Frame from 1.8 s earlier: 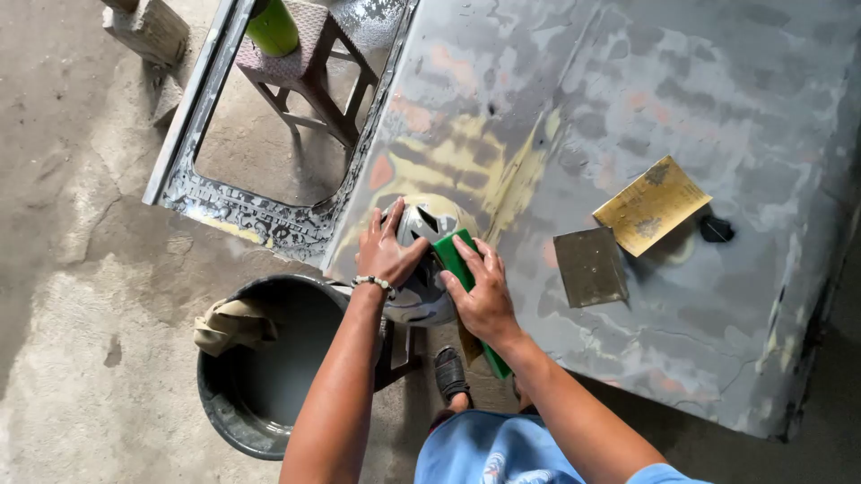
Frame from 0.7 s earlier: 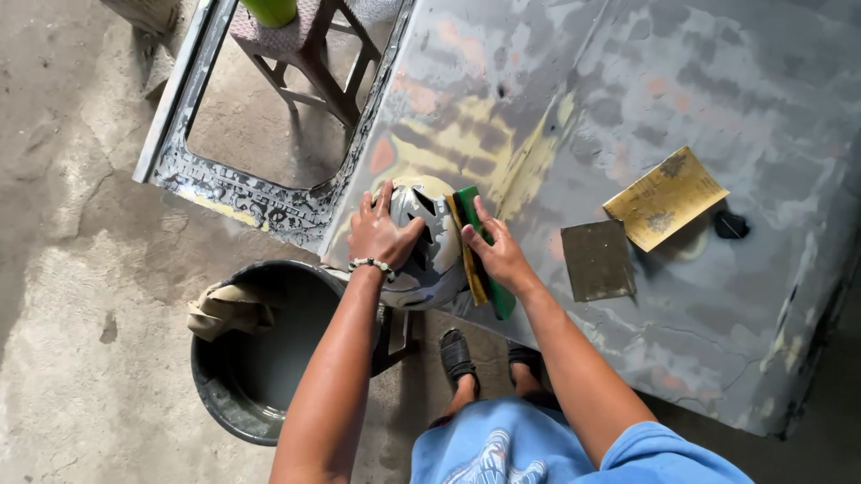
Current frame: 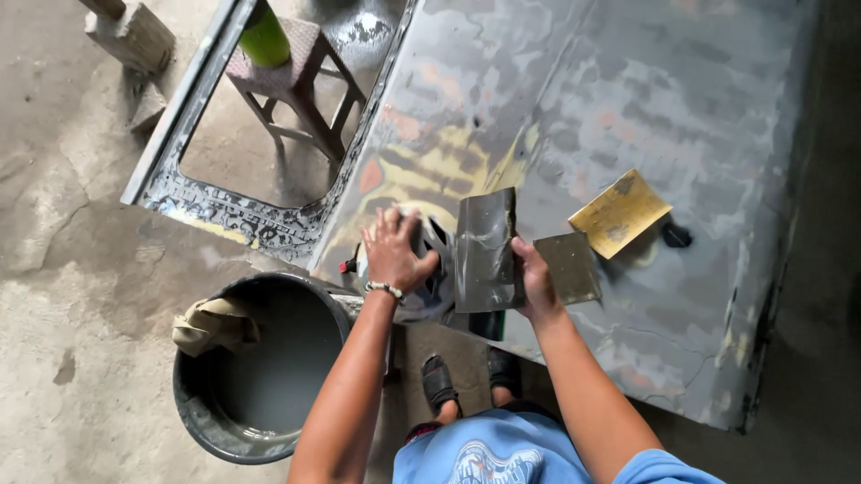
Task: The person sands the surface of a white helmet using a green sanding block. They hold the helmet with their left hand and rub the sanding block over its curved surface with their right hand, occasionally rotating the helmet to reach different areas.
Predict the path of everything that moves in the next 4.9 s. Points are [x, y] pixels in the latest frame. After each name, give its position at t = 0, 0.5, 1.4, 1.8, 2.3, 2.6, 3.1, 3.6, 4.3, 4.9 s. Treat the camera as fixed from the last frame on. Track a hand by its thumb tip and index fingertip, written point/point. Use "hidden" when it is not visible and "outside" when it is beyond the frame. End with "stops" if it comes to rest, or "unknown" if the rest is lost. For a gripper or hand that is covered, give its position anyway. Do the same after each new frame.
white vented bicycle helmet: [410, 266] [409, 282] [415, 290] [415, 290] [415, 290] [415, 290] [415, 290] [415, 290] [415, 290] [426, 277]
green sanding block with sandpaper: [488, 261] [516, 251] [505, 246] [501, 251] [492, 259] [479, 271] [512, 271] [522, 278] [498, 249] [520, 277]
left hand: [433, 256]/[415, 211] [425, 253]/[421, 230] [488, 223]/[470, 211] [526, 251]/[472, 215] [511, 254]/[470, 214] [456, 210]/[499, 243] [472, 225]/[511, 240] [469, 218]/[519, 253] [446, 237]/[494, 221] [449, 244]/[427, 215]
right hand: [517, 240]/[491, 234] [550, 224]/[517, 219] [545, 212]/[497, 210] [526, 218]/[495, 216] [520, 226]/[503, 203] [514, 285]/[491, 239] [515, 311]/[495, 272] [515, 329]/[501, 284] [497, 297]/[495, 229] [511, 232]/[506, 214]

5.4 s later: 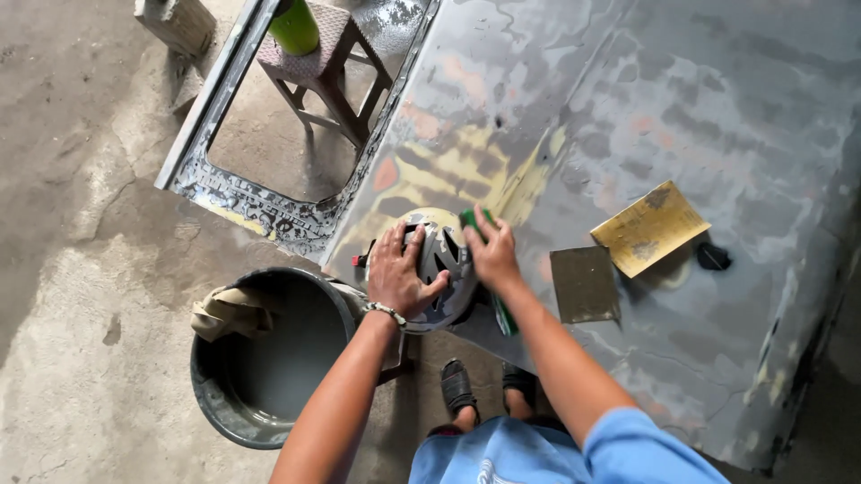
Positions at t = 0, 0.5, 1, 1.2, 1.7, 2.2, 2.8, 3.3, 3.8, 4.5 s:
white vented bicycle helmet: [424, 269] [419, 266] [420, 265] [418, 265] [415, 262] [417, 254] stops
green sanding block with sandpaper: [490, 269] [478, 304] [485, 274] [481, 305] [479, 288] [473, 287] [460, 314] [471, 285] [474, 280] [478, 266]
left hand: [445, 277]/[420, 225] [443, 266]/[418, 218] [440, 266]/[419, 220] [441, 263]/[420, 219] [438, 259]/[417, 217] [436, 251]/[412, 207] stops
right hand: [467, 230]/[479, 207] [459, 263]/[474, 233] [474, 229]/[489, 209] [463, 260]/[479, 233] [468, 239]/[487, 218] [465, 239]/[485, 218] [452, 264]/[475, 242] [460, 238]/[481, 215] [462, 233]/[479, 212] [469, 216]/[488, 198]

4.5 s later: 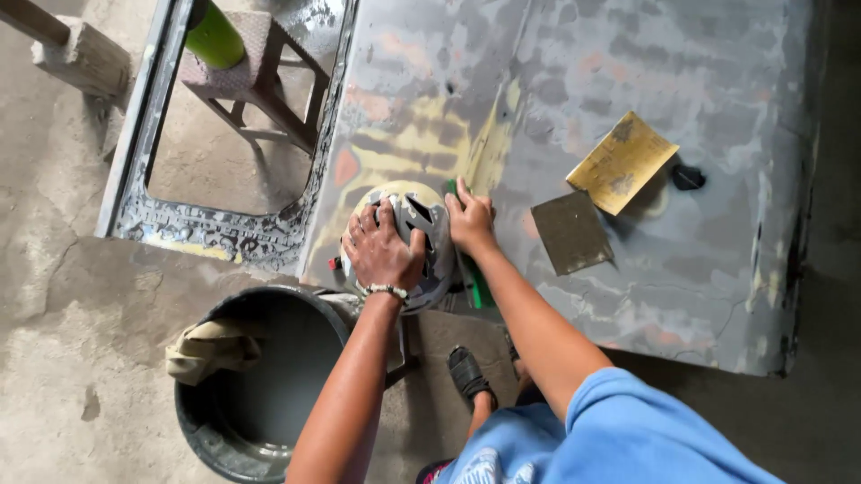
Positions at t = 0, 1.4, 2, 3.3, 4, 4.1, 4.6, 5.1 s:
white vented bicycle helmet: [401, 246] [403, 244] [405, 247] [409, 271] [406, 270] [406, 270] [406, 273] [402, 275]
green sanding block with sandpaper: [465, 246] [469, 256] [463, 262] [474, 266] [472, 266] [475, 267] [462, 276] [445, 234]
left hand: [418, 234]/[384, 201] [411, 222]/[371, 196] [412, 229]/[368, 204] [368, 252]/[367, 249] [383, 236]/[372, 244] [386, 237]/[370, 236] [390, 240]/[362, 221] [380, 243]/[356, 225]
right hand: [446, 197]/[460, 175] [445, 212]/[458, 189] [438, 219]/[449, 192] [441, 226]/[444, 192] [440, 225]/[444, 193] [439, 231]/[442, 196] [411, 257]/[403, 218] [398, 204]/[400, 172]

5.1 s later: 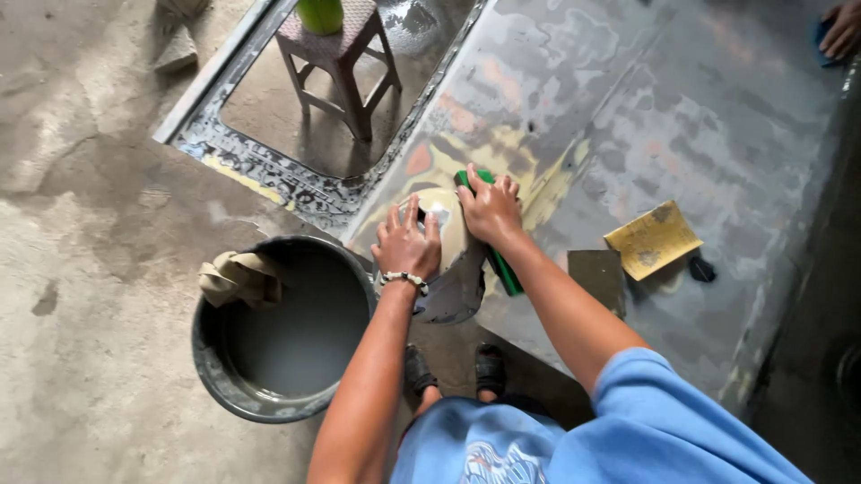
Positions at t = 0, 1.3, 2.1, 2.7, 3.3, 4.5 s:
green sanding block with sandpaper: [490, 233] [497, 254] [500, 272] [495, 280] [494, 275] [501, 261]
left hand: [433, 218]/[412, 195] [441, 221]/[418, 196] [443, 219]/[411, 198] [441, 223]/[408, 202] [437, 221]/[407, 203] [431, 218]/[394, 204]
right hand: [461, 190]/[470, 163] [467, 212]/[475, 187] [468, 236]/[472, 204] [459, 242]/[465, 209] [463, 235]/[468, 203] [490, 209]/[487, 195]

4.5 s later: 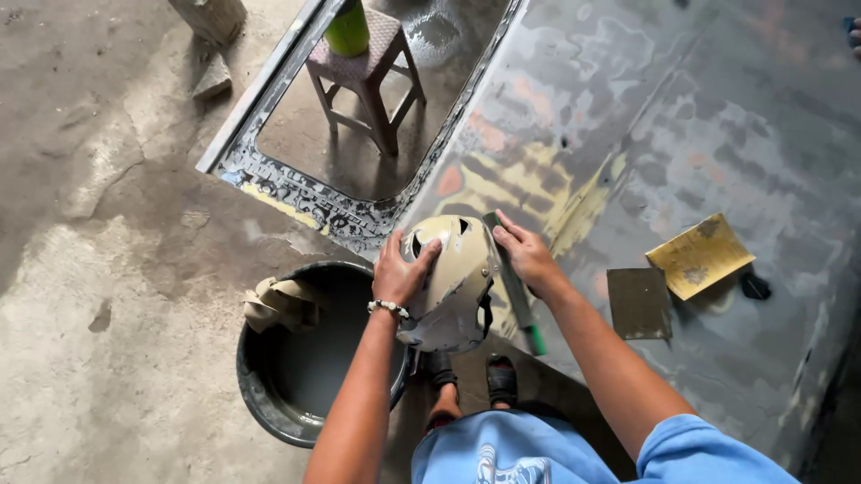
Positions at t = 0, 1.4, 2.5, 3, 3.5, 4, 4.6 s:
green sanding block with sandpaper: [514, 282] [514, 317] [509, 298] [501, 265] [505, 302] [503, 268] [506, 260]
left hand: [436, 245]/[400, 230] [483, 276]/[458, 222] [467, 263]/[454, 225] [466, 260]/[451, 222] [466, 260]/[453, 221] [466, 255]/[452, 219] [462, 261]/[452, 222]
right hand: [499, 230]/[496, 213] [496, 271]/[508, 246] [486, 251]/[496, 224] [482, 226]/[492, 204] [479, 262]/[489, 234] [482, 229]/[493, 204] [484, 221]/[492, 199]

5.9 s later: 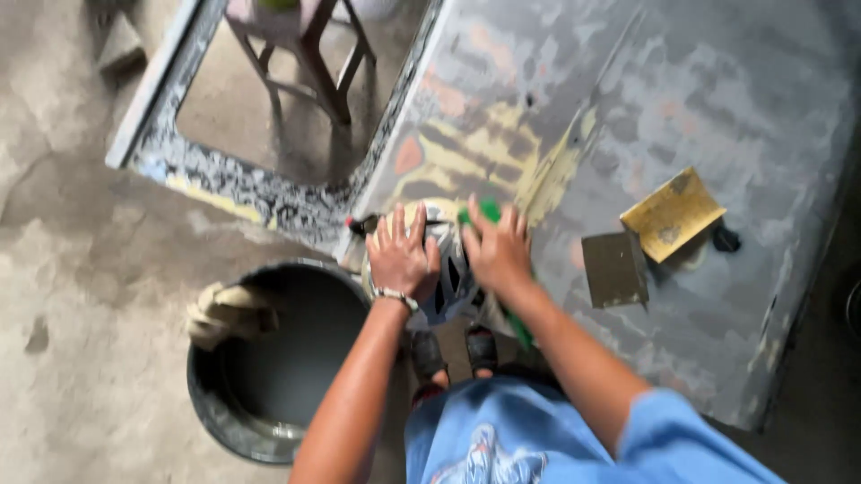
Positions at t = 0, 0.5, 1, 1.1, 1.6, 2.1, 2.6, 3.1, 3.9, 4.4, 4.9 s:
white vented bicycle helmet: [426, 263] [418, 266] [418, 265] [420, 267] [417, 272] [423, 274] [418, 277] [424, 282] [417, 286] [426, 285] [428, 277]
green sanding block with sandpaper: [500, 274] [482, 301] [472, 308] [486, 269] [471, 313] [491, 255] [488, 288] [499, 280] [487, 331] [494, 284] [503, 270]
left hand: [433, 243]/[420, 204] [432, 245]/[418, 204] [434, 244]/[419, 204] [433, 244]/[422, 206] [429, 248]/[417, 213] [433, 246]/[428, 234] [438, 248]/[424, 245] [438, 253]/[425, 251] [431, 254]/[421, 253] [431, 251]/[419, 251] [427, 247]/[415, 243]
right hand: [464, 232]/[470, 199] [458, 260]/[474, 219] [447, 259]/[457, 226] [462, 219]/[477, 189] [447, 260]/[460, 230] [473, 199]/[495, 177] [463, 228]/[479, 201] [471, 228]/[488, 200] [456, 268]/[471, 235] [463, 243]/[473, 214] [477, 222]/[482, 198]

